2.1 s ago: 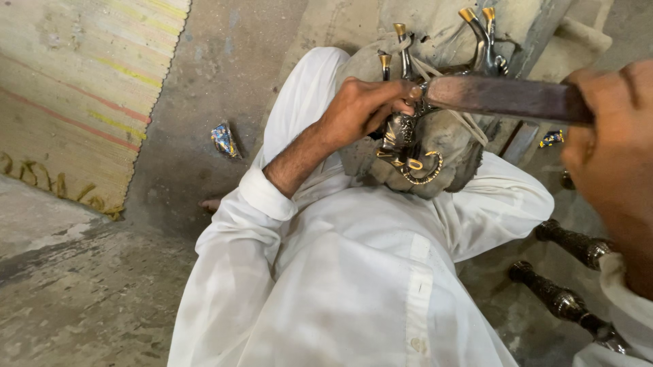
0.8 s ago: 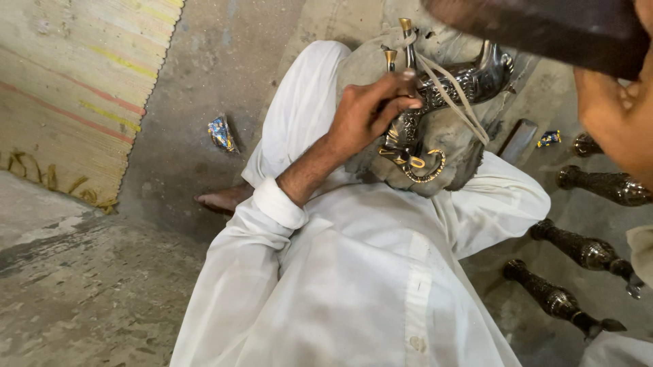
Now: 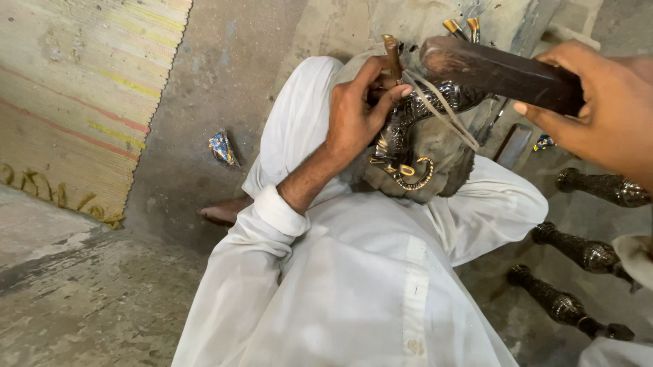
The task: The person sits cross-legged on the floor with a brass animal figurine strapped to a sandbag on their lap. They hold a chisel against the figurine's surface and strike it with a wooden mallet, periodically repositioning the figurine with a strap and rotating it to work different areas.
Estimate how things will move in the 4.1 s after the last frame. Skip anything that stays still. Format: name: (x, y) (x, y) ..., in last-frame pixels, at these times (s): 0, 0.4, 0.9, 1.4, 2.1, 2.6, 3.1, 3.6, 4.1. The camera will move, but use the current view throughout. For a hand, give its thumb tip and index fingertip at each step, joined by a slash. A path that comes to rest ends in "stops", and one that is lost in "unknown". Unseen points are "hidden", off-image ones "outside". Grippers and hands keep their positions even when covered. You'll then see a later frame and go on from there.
dark wooden bar mallet: (515, 77) (469, 42) (523, 36) (574, 51) (491, 23) (512, 24) (544, 72) (508, 31) outside
small wooden-handled chisel: (394, 61) (389, 79) (417, 79) (428, 61) (398, 70) (417, 67) (427, 78) (410, 73) (377, 82)
left hand: (406, 89)/(395, 66) (396, 99)/(385, 83) (409, 103)/(407, 82) (424, 91)/(422, 59) (410, 92)/(389, 81) (419, 95)/(406, 72) (420, 104)/(413, 80) (409, 98)/(400, 73) (399, 98)/(377, 91)
right hand: (527, 114)/(539, 78) (529, 67)/(515, 27) (540, 82)/(545, 50) (582, 83)/(597, 55) (562, 33)/outside (577, 51)/(565, 12) (580, 95)/(583, 71) (570, 51)/(561, 16) (526, 19)/outside

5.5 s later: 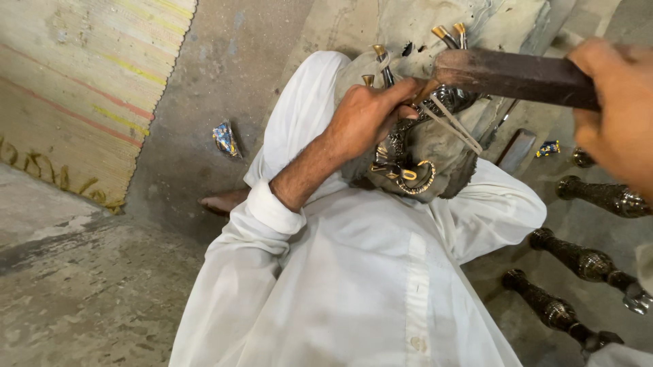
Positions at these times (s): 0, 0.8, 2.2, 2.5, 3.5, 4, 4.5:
dark wooden bar mallet: (533, 79) (527, 137) (522, 129) (494, 189) (522, 169) (483, 180) (504, 174)
small wooden-handled chisel: (424, 92) (422, 89) (387, 90) (402, 81) (453, 125) (444, 139) (446, 130)
left hand: (414, 110)/(416, 86) (413, 113)/(416, 93) (407, 114)/(400, 95) (417, 108)/(413, 82) (424, 139)/(450, 116) (418, 143)/(439, 129) (421, 143)/(438, 122)
right hand: (587, 107)/(578, 75) (541, 158)/(549, 136) (499, 146)/(508, 137) (479, 187)/(477, 177) (492, 177)/(522, 164) (474, 204)/(495, 185) (493, 186)/(518, 178)

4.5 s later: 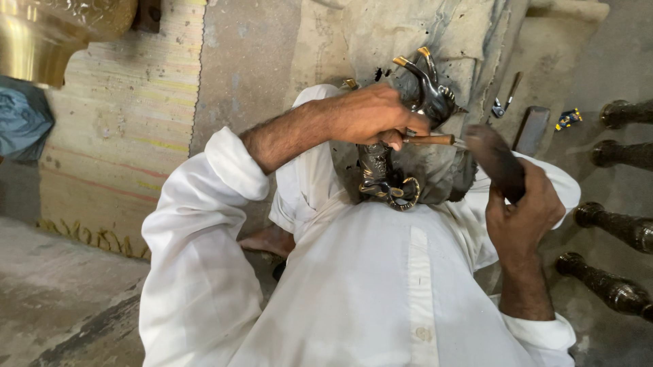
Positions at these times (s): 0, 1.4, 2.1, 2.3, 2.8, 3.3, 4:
dark wooden bar mallet: (500, 165) (508, 129) (492, 141) (493, 143) (488, 133) (533, 175) (484, 179)
small wooden-handled chisel: (426, 140) (417, 121) (406, 132) (405, 131) (402, 137) (426, 143) (425, 153)
left hand: (405, 157)/(418, 134) (401, 142)/(409, 117) (396, 146)/(397, 128) (394, 150)/(394, 129) (387, 143)/(399, 125) (395, 140)/(422, 133) (402, 156)/(417, 144)
right hand: (493, 178)/(515, 167) (510, 148)/(527, 126) (516, 150)/(529, 144) (515, 158)/(533, 137) (534, 151)/(542, 133) (500, 177)/(528, 161) (484, 195)/(503, 178)

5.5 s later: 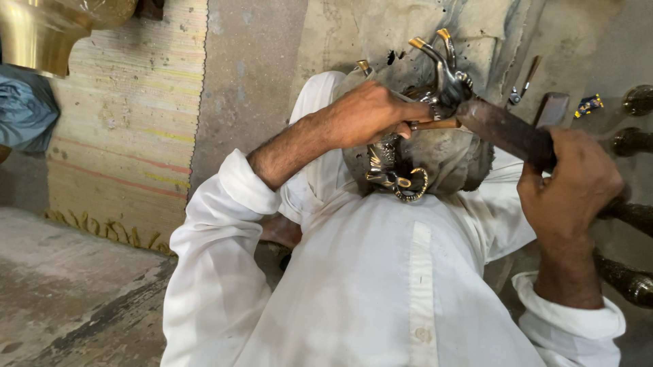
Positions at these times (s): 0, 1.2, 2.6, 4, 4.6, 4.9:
dark brass horned animal figurine: (394, 138) (394, 138) (407, 120) (417, 145) (417, 158) (415, 158)
small wooden-handled chisel: (434, 124) (423, 83) (401, 20) (330, 119) (347, 101) (353, 93)
grey cord strap: (406, 98) (406, 98) (433, 69) (411, 90) (421, 92) (421, 94)
left hand: (411, 135)/(427, 115) (402, 93)/(410, 80) (424, 27)/(408, 17) (345, 129)/(334, 124) (361, 106)/(350, 112) (359, 106)/(361, 109)
right hand: (532, 155)/(556, 137) (467, 149)/(485, 129) (438, 86)/(462, 61) (461, 179)/(446, 184) (465, 187)/(460, 186) (466, 178)/(460, 178)

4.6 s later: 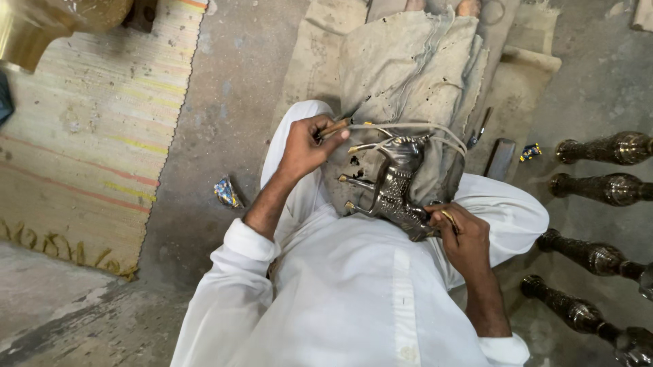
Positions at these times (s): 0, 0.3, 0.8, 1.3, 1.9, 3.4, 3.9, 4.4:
dark brass horned animal figurine: (394, 183) (392, 183) (393, 184) (404, 184) (395, 175) stops
small wooden-handled chisel: (333, 128) (338, 122) (334, 141) (396, 197) (333, 193) (361, 136) (357, 154) (331, 121)
grey cord strap: (398, 127) (397, 129) (394, 137) (429, 177) (408, 189) stops
left hand: (345, 134)/(334, 138) (343, 134)/(344, 137) (344, 155)/(330, 162) (385, 197)/(392, 190) (333, 204)/(336, 195) (349, 141)/(351, 134) (343, 147)/(351, 126) (332, 127)/(338, 118)
right hand: (435, 212)/(430, 211) (435, 204)/(430, 205) (437, 200)/(433, 202) (439, 198)/(436, 202) (442, 192)/(437, 196) (437, 193)/(438, 197) (436, 196)/(437, 198) (447, 161)/(452, 154)

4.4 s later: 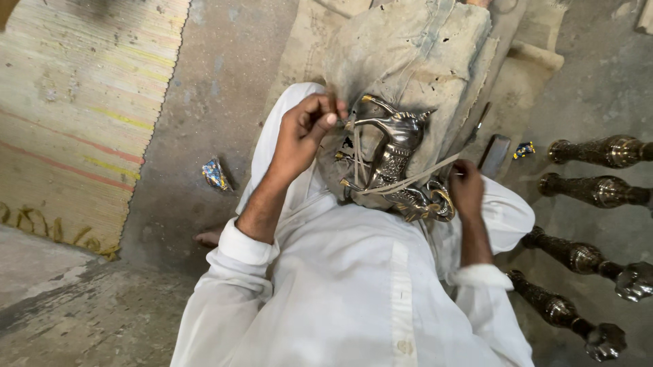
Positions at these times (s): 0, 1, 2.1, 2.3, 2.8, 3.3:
dark wooden bar mallet: hidden (523, 114) (481, 37) (457, 60) (515, 49) (567, 67)
small wooden-handled chisel: (333, 106) (378, 91) (383, 94) (379, 96) (413, 96) (417, 103)
left hand: (334, 112)/(340, 103) (392, 112)/(387, 93) (393, 117)/(384, 103) (394, 114)/(384, 101) (410, 117)/(410, 100) (409, 125)/(412, 109)
right hand: (446, 154)/(452, 147) (503, 141)/(507, 124) (508, 65)/(515, 33) (515, 77)/(502, 40) (564, 87)/(552, 57) (562, 105)/(578, 82)

